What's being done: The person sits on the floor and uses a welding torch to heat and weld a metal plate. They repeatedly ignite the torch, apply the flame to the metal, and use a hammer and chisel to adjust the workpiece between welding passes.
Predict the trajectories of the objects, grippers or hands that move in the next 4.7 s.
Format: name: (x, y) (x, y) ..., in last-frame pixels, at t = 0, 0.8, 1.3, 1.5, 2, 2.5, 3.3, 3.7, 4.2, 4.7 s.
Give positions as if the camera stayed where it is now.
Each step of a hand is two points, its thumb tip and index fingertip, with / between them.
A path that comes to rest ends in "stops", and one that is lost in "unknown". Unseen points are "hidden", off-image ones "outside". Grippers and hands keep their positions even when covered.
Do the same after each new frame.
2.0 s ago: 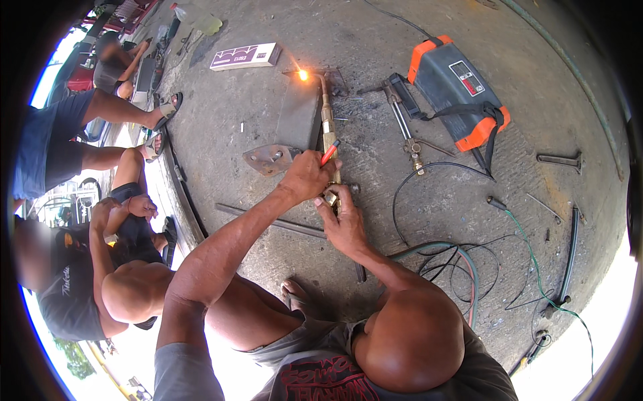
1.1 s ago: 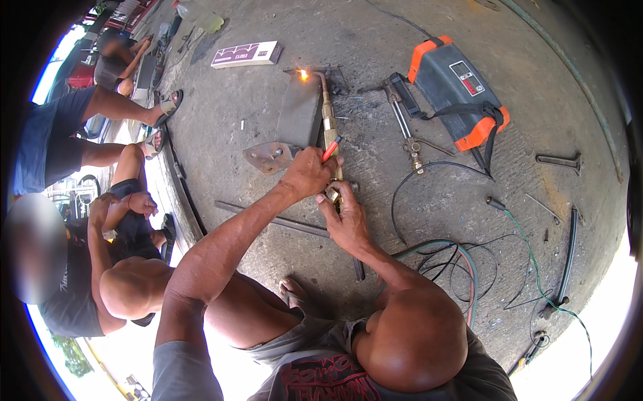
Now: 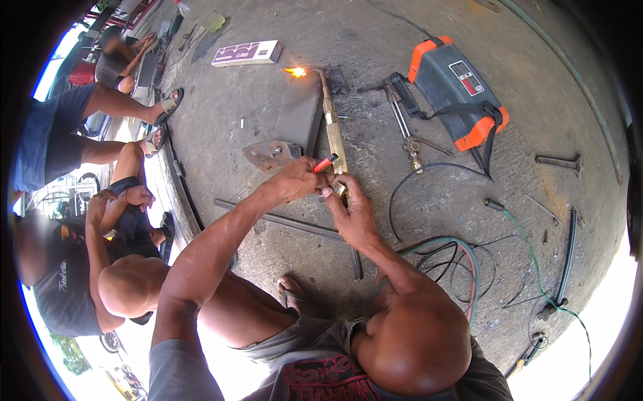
red lighter: (325, 163) (322, 181) (322, 181) (323, 181) (323, 180) (324, 179) (321, 173) (322, 151) stops
left hand: (333, 181)/(334, 183) (334, 200)/(333, 199) (329, 201)/(333, 198) (332, 200)/(333, 198) (331, 199)/(334, 198) (330, 200)/(335, 197) (326, 196)/(332, 191) (339, 163)/(338, 171) (336, 168)/(331, 178) (333, 170)/(327, 181)

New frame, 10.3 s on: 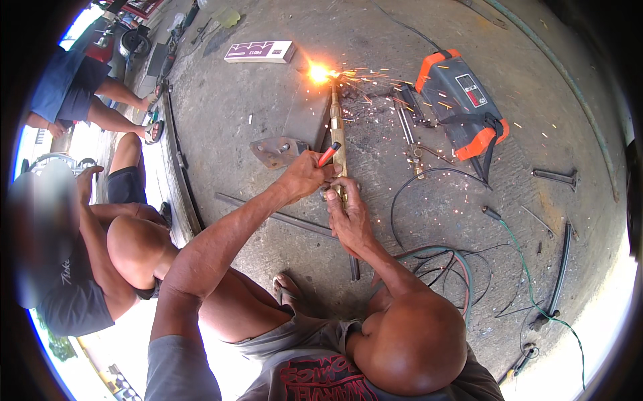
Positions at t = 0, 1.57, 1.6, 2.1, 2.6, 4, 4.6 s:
brass gas torch: (338, 135) (352, 57) (353, 61) (359, 98) (361, 96) (292, 66) (332, 99)
red lighter: (329, 153) (338, 50) (339, 57) (352, 87) (360, 87) (278, 75) (325, 95)
left hand: (341, 170)/(331, 181) (351, 24)/(382, 48) (352, 35)/(379, 57) (362, 76)/(382, 91) (372, 77)/(388, 92) (271, 53)/(317, 62) (332, 84)/(349, 95)
right hand: (329, 193)/(332, 188) (404, 132)/(403, 107) (401, 135)/(402, 111) (376, 156)/(387, 128) (371, 157)/(391, 137) (362, 146)/(360, 120) (369, 156)/(360, 141)

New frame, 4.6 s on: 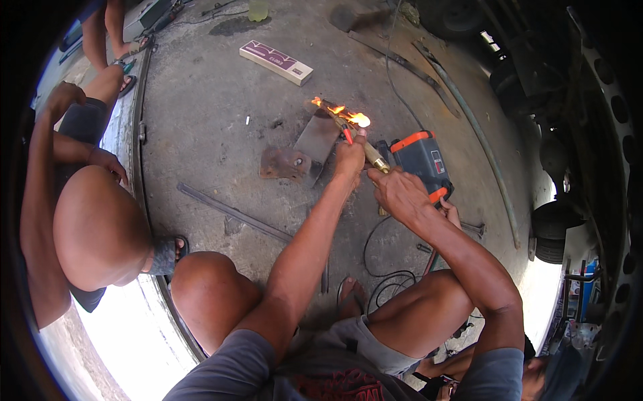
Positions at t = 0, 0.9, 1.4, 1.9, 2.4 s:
brass gas torch: (361, 141) (351, 145) stops
red lighter: (348, 134) (337, 141) stops
left hand: (361, 129)/(365, 142) (351, 135)/(359, 145) stops
right hand: (382, 191)/(378, 180) (366, 194)/(357, 179) (363, 198)/(357, 187) (371, 198)/(365, 184) (377, 200)/(371, 189)

